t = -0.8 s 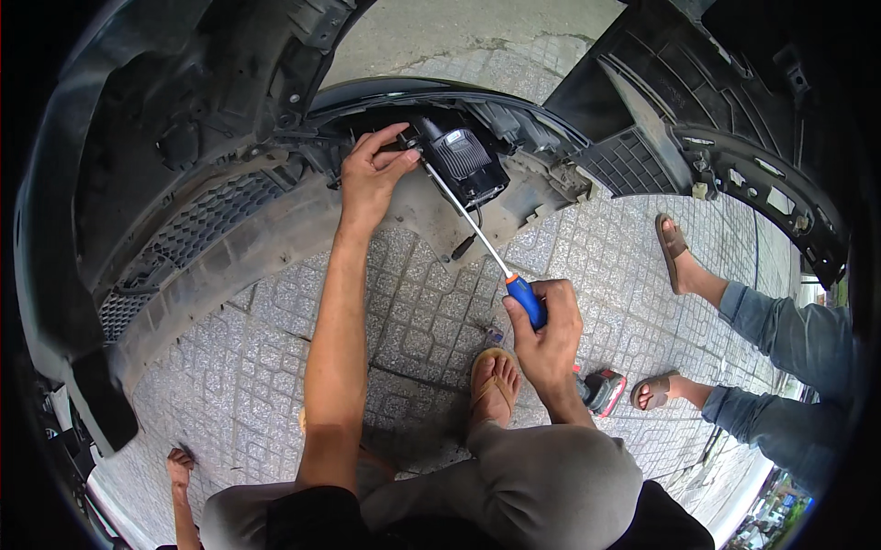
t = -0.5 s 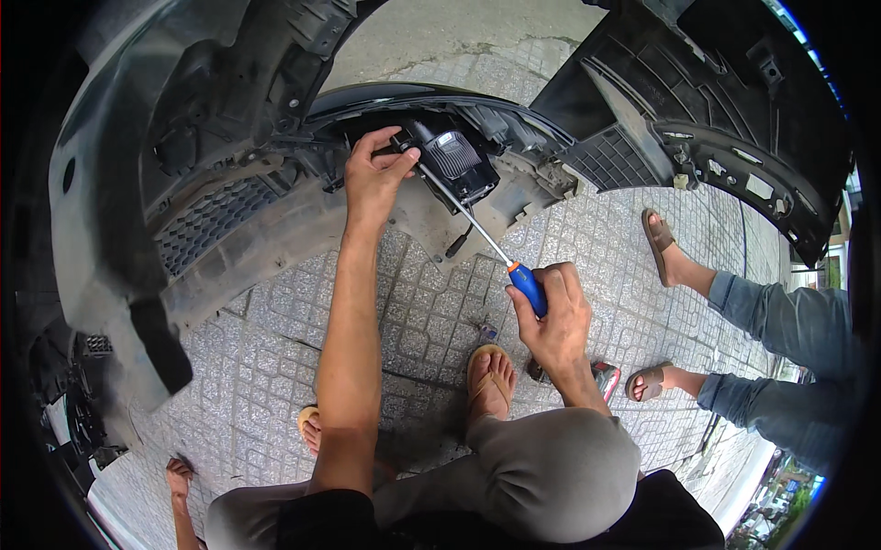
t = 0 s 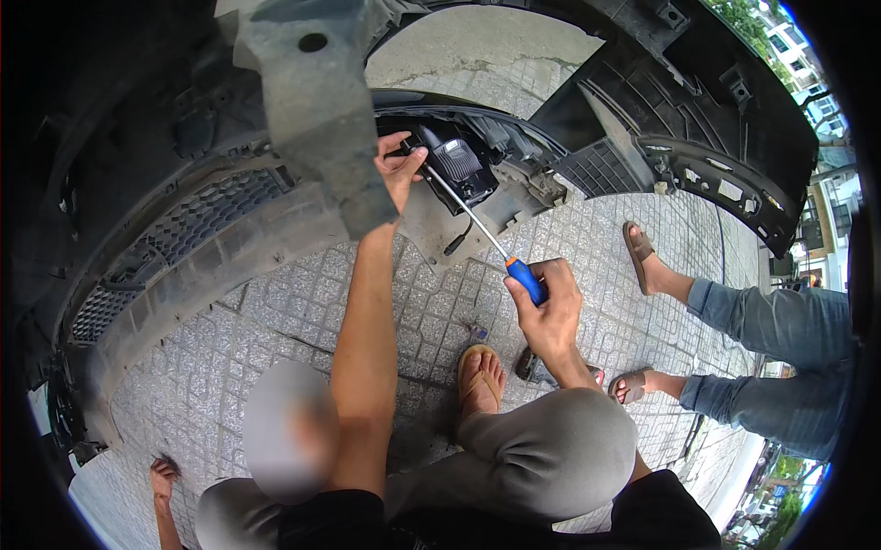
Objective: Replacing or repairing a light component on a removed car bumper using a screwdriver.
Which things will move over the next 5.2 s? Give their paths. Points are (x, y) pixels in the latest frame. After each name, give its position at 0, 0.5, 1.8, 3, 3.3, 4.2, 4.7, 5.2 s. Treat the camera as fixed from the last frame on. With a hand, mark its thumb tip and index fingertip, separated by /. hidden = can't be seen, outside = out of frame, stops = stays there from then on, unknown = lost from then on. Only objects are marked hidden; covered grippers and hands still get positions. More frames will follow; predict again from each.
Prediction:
long screwdriver with blue and orange handle: (496, 245) (478, 252) (487, 245) (462, 253) (474, 257) (467, 262) (473, 256) (474, 254)
left hand: (424, 150)/(409, 132) (427, 155)/(409, 135) (427, 150)/(413, 135) (393, 143)/(380, 134) (394, 142)/(380, 133) (395, 138)/(382, 130) (403, 161)/(386, 136) (403, 159)/(392, 140)
right hand: (516, 278)/(533, 274) (505, 278)/(494, 280) (501, 287)/(519, 274) (463, 316)/(487, 278) (505, 284)/(480, 286) (471, 294)/(479, 278) (498, 279)/(475, 282) (492, 311)/(501, 274)

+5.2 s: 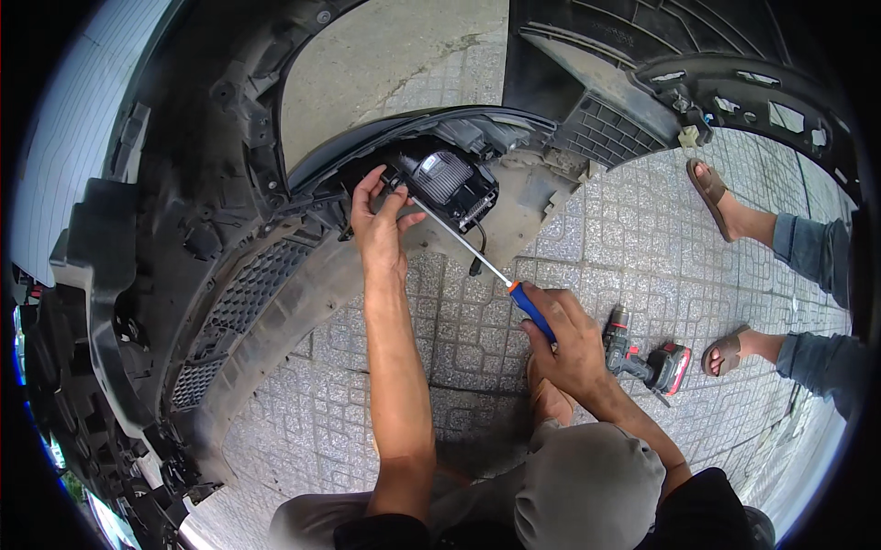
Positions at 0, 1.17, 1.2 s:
right hand: (531, 328)/(528, 289) (543, 307)/(536, 275) (544, 308)/(538, 274)

